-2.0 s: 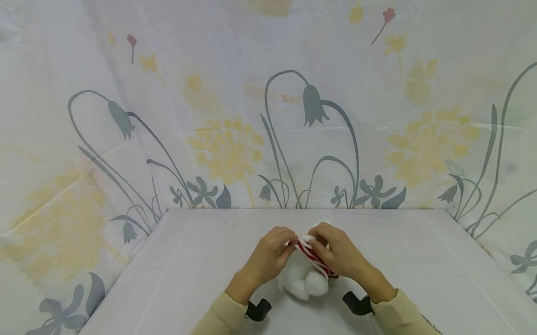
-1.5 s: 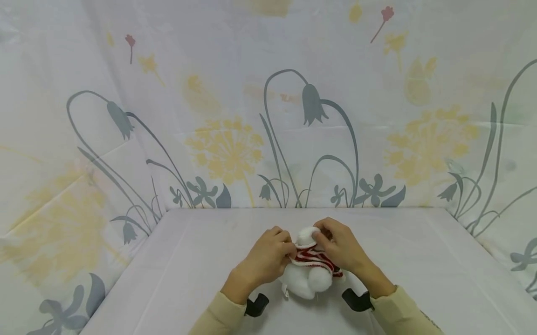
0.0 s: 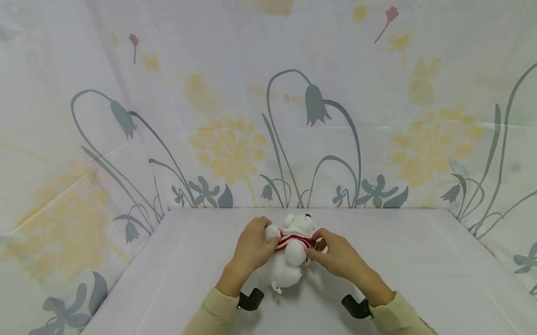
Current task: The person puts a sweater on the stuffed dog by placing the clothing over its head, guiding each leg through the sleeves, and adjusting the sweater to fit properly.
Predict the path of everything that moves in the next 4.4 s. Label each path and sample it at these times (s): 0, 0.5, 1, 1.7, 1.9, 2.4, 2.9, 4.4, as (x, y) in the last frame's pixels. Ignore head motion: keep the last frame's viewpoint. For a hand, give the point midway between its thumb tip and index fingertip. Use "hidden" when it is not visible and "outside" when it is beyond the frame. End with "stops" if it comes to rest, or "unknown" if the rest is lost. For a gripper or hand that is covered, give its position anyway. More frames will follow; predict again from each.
white stuffed dog: (291, 252) (293, 251) (288, 249) (290, 252) (300, 253) (302, 255) stops
red and white striped sweater: (295, 241) (296, 239) (296, 238) (296, 236) (300, 238) (298, 243) (296, 248) (305, 247)
left hand: (277, 233) (291, 239) (290, 247) (295, 248) (301, 249) (306, 240) (305, 240) (301, 246)
right hand: (310, 246) (308, 245) (299, 243) (301, 238) (305, 236) (316, 248) (313, 249) (311, 247)

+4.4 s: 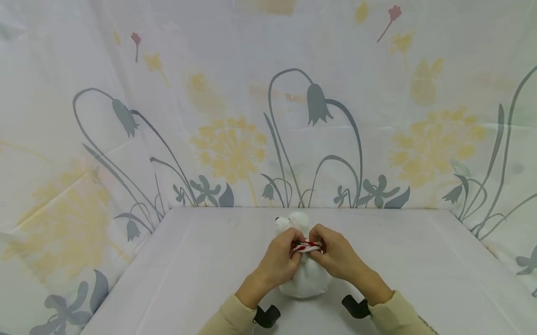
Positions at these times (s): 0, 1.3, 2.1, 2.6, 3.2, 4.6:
left hand: (302, 245) (306, 246) (312, 255) (303, 263) (308, 247) (305, 243)
right hand: (312, 246) (314, 239) (321, 237) (323, 235) (315, 243) (314, 240)

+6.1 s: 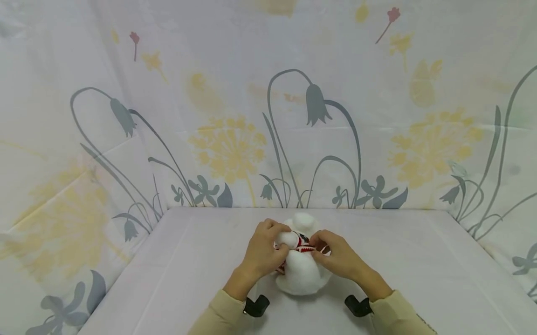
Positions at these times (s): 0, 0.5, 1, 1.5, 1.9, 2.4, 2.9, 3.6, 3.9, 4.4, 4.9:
white stuffed dog: (301, 255) (303, 256) (300, 255) (297, 253) (304, 235) (301, 240) (296, 241) (295, 245) (297, 240) (297, 237) (294, 236)
red and white striped sweater: (303, 245) (304, 246) (301, 245) (298, 242) (303, 228) (300, 234) (296, 236) (295, 243) stops
left hand: (289, 238) (303, 257) (295, 261) (294, 258) (296, 252) (296, 243) (288, 249) (284, 256) (288, 253) (292, 249) (286, 261)
right hand: (312, 248) (310, 248) (306, 250) (303, 257) (312, 246) (314, 239) (309, 245) (309, 252) (309, 250) (308, 250) (309, 258)

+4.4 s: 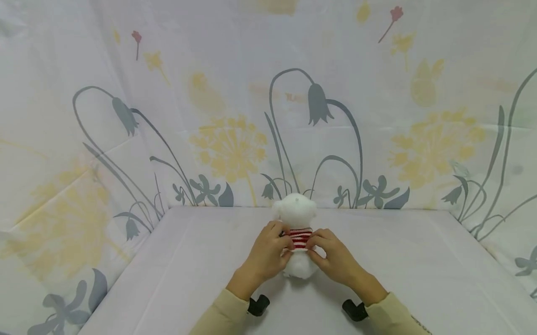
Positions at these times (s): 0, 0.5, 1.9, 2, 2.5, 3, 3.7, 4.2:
white stuffed dog: (298, 236) (295, 235) (294, 236) (294, 235) (293, 235) (300, 243) (300, 250) (299, 253)
red and white striped sweater: (299, 239) (296, 242) (295, 240) (295, 240) (294, 242) (301, 247) (298, 252) (299, 257)
left hand: (293, 249) (288, 260) (287, 226) (287, 226) (286, 227) (287, 231) (290, 241) (294, 254)
right hand: (310, 250) (311, 258) (310, 225) (309, 224) (308, 226) (312, 227) (311, 236) (316, 250)

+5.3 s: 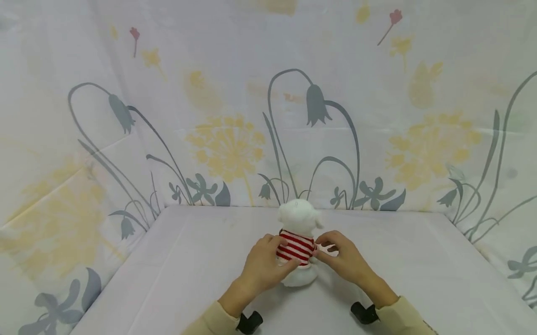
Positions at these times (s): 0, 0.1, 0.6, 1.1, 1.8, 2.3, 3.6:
left hand: (294, 252) (296, 253) (293, 256) (287, 251) (277, 243) (296, 231) (297, 231)
right hand: (315, 248) (313, 247) (311, 249) (310, 252) (313, 250) (318, 220) (319, 226)

